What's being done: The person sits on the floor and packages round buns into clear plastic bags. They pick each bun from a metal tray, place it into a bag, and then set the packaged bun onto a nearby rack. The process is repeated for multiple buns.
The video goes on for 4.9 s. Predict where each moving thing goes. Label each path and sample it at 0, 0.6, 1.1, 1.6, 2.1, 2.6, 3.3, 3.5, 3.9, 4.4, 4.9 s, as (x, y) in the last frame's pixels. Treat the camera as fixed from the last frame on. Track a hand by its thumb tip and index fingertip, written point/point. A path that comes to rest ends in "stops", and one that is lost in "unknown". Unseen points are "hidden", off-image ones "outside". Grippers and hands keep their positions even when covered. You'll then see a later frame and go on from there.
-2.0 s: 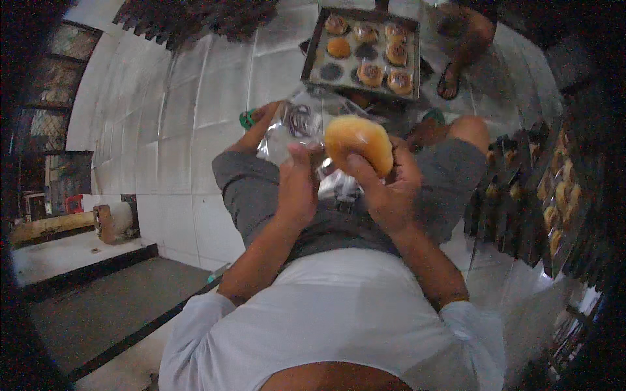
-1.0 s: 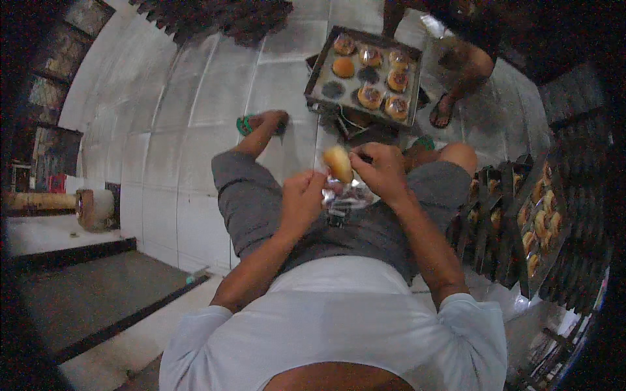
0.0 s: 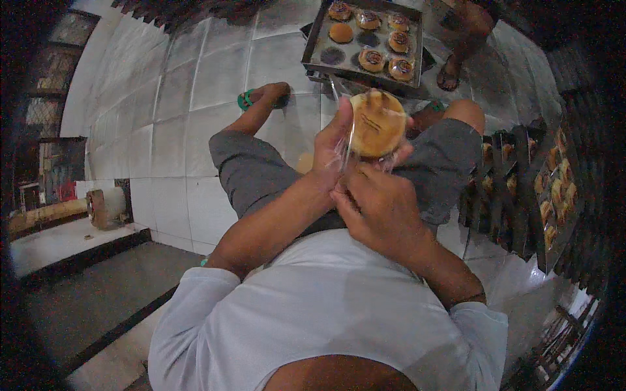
round golden bun: (376, 123) (422, 180) (419, 165) (406, 196) (391, 136) (323, 50) (323, 50) (323, 50) (336, 53) (394, 33) (558, 211)
clear printed plastic bag: (372, 129) (423, 170) (418, 161) (405, 195) (391, 136) (323, 50) (323, 50) (323, 50) (336, 53) (394, 33) (558, 211)
square metal tray of buns: (366, 41) (366, 41) (366, 41) (366, 41) (366, 41) (366, 41) (366, 41) (366, 41) (364, 40) (429, 10) (568, 172)
clear printed plastic bag: hidden hidden hidden hidden hidden (350, 163) (329, 96) (284, 103) (310, 98) (304, 109) (292, 116)
left hand: (325, 98)/(386, 101) (409, 155)/(407, 155) (406, 115)/(402, 128) (386, 193)/(375, 193) (347, 164)/(348, 160) (339, 180)/(343, 166) (320, 103)/(333, 108) (285, 108)/(290, 115) (307, 104)/(310, 108) (305, 116)/(306, 118) (296, 123)/(296, 126)
right hand: (336, 200)/(343, 185) (447, 181)/(448, 174) (462, 146)/(459, 151) (432, 218)/(433, 218) (391, 153)/(402, 121) (360, 120)/(362, 109) (348, 114)/(352, 118) (344, 82)/(345, 97) (368, 66)/(361, 76) (478, 81)/(465, 77) (577, 259)/(571, 243)

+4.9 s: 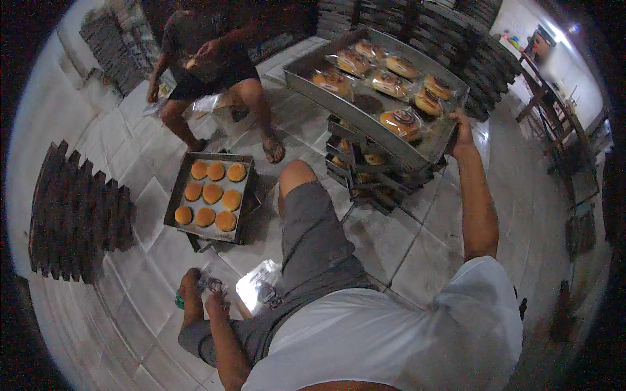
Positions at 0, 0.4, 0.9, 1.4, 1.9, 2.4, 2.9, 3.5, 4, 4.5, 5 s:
round golden bun: (401, 122) (430, 138) hidden hidden hidden hidden hidden hidden hidden hidden hidden
clear printed plastic bag: (401, 122) (430, 138) hidden hidden hidden hidden hidden hidden hidden hidden hidden
square metal tray of buns: (379, 93) (405, 110) (394, 104) stops
round golden bun: (183, 215) (183, 215) (183, 215) (183, 215) (222, 228) (181, 257) (224, 269) (217, 287) (226, 274) (227, 270) (277, 236)
clear printed plastic bag: (212, 287) (220, 285) (209, 293) (221, 272) (212, 263) (196, 269) (204, 271) (226, 289) (234, 274) (236, 268) (292, 237)
left hand: (218, 290)/(221, 291) (231, 296)/(227, 289) (215, 296)/(214, 293) (224, 279)/(224, 279) (207, 268)/(214, 271) (187, 283)/(204, 274) (212, 275)/(204, 270) (216, 299)/(230, 284) (207, 278)/(233, 258) (198, 272)/(226, 247) (232, 264)/(260, 247)
right hand: (457, 107)/(441, 110) (462, 115)/(469, 116) (376, 77)/(366, 86) (220, 224)/(223, 219) (229, 233)/(228, 219) (204, 257)/(203, 226) (227, 254)/(221, 250) (221, 275)/(219, 269) (234, 282)/(230, 279) (254, 311)/(248, 306) (291, 260)/(281, 238)

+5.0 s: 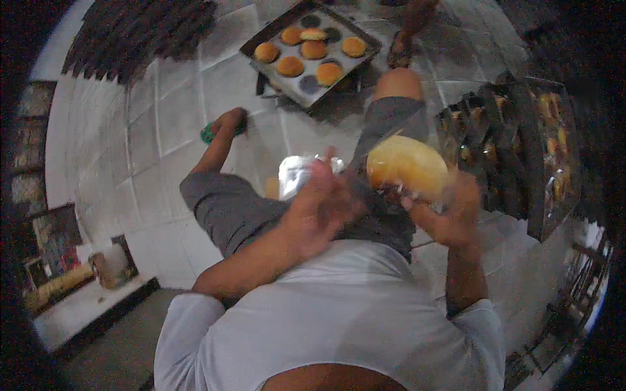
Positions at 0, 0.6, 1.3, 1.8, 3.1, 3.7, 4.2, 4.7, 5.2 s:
round golden bun: (407, 168) (382, 183) (385, 176) (305, 82) (308, 87) stops
clear printed plastic bag: (405, 171) (385, 178) (385, 176) (305, 82) (308, 87) stops
round golden bun: (329, 73) (329, 73) (329, 73) hidden (342, 74) (314, 110) (296, 147) (356, 172) (312, 116)
clear printed plastic bag: hidden hidden hidden (319, 173) (270, 108) (259, 109) (246, 131) (249, 131) (252, 105)
left hand: (322, 152)/(359, 149) (345, 139)/(345, 146) (361, 183)/(356, 181) (299, 184)/(299, 172) (267, 115)/(270, 119) (252, 108)/(265, 114) (239, 141)/(261, 135) (236, 125)/(254, 139) (273, 130)/(274, 120)
right hand: (394, 202)/(398, 165) (408, 151)/(406, 158) (429, 174)/(431, 172) (334, 93)/(319, 65) (320, 63)/(319, 51) (326, 92)/(315, 101) (292, 165)/(309, 130) (335, 200)/(376, 144) (314, 119)/(315, 102)

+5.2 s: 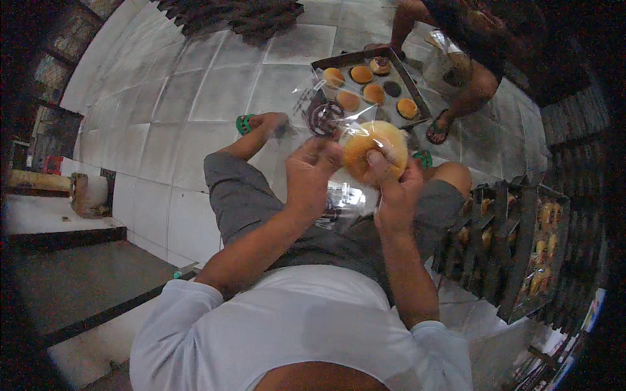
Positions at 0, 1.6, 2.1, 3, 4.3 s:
round golden bun: (375, 152) (361, 191) (391, 221) (405, 198) (379, 115)
clear printed plastic bag: (328, 119) (362, 191) (380, 234) (410, 188) (379, 115)
left hand: (342, 148)/(340, 141) (320, 151)/(379, 168) (351, 165)/(413, 192) (404, 157)/(395, 168) (278, 180)/(275, 184)
right hand: (376, 156)/(378, 142) (337, 237)/(345, 227) (406, 245)/(424, 209) (452, 202)/(447, 209) (371, 143)/(374, 122)

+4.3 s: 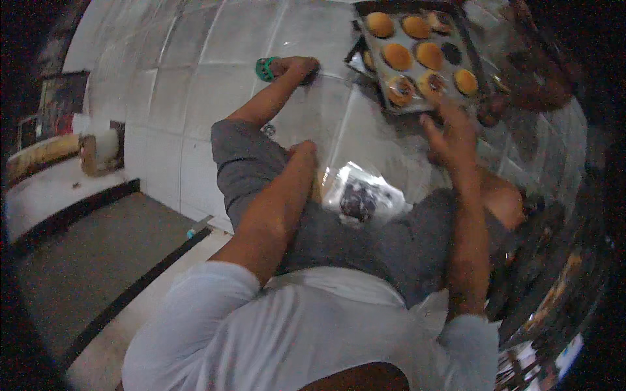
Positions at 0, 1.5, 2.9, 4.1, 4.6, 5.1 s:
round golden bun: (397, 56) (419, 243) (425, 253) (385, 211) (437, 209) (429, 240)
clear printed plastic bag: (268, 130) (384, 94) (363, 146) (390, 227) (436, 239) (426, 268)
left hand: (302, 139)/(298, 142) (372, 91)/(388, 90) (367, 120)/(371, 137) (365, 213)/(378, 191) (358, 157)/(384, 170) (410, 185)/(448, 207)
right hand: (420, 127)/(428, 101) (438, 251)/(426, 208) (424, 263)/(436, 235) (398, 211)/(410, 197) (418, 228)/(424, 221) (362, 277)/(378, 271)

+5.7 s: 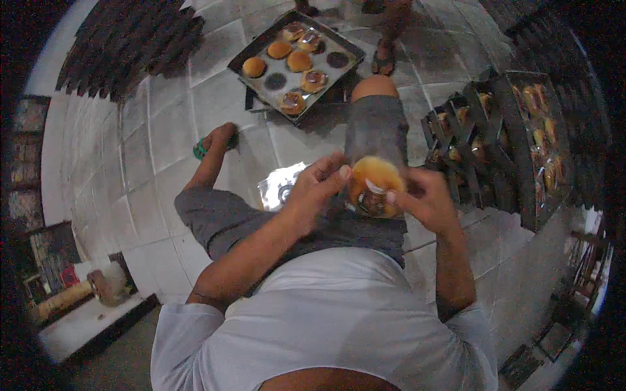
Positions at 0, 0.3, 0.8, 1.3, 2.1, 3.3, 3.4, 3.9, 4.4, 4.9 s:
round golden bun: (375, 186) (368, 189) (366, 193) (380, 160) (338, 64) (274, 80) stops
clear printed plastic bag: (375, 188) (368, 184) (366, 185) (377, 158) (335, 63) (274, 80) stops
round golden bun: (253, 66) (253, 66) (253, 66) (253, 66) (253, 66) (253, 66) (253, 66) (253, 66) (243, 66) (231, 66)
clear printed plastic bag: hidden hidden hidden hidden (292, 188) (297, 184) (294, 190) (272, 144) (239, 145) (211, 136)
left hand: (337, 165)/(352, 162) (352, 147)/(350, 156) (352, 153)/(349, 162) (339, 156)/(337, 161) (277, 204)/(279, 197) (289, 206)/(284, 203) (286, 207)/(279, 205) (247, 158)/(254, 155) (236, 141)/(242, 153) (206, 143)/(219, 145)
right hand: (390, 193)/(389, 176) (393, 154)/(389, 152) (386, 166)/(382, 164) (414, 179)/(420, 186) (306, 91)/(306, 58) (300, 169)/(308, 152) (300, 183)/(304, 164) (287, 163)/(287, 134) (268, 70)/(270, 66) (236, 64)/(243, 63)

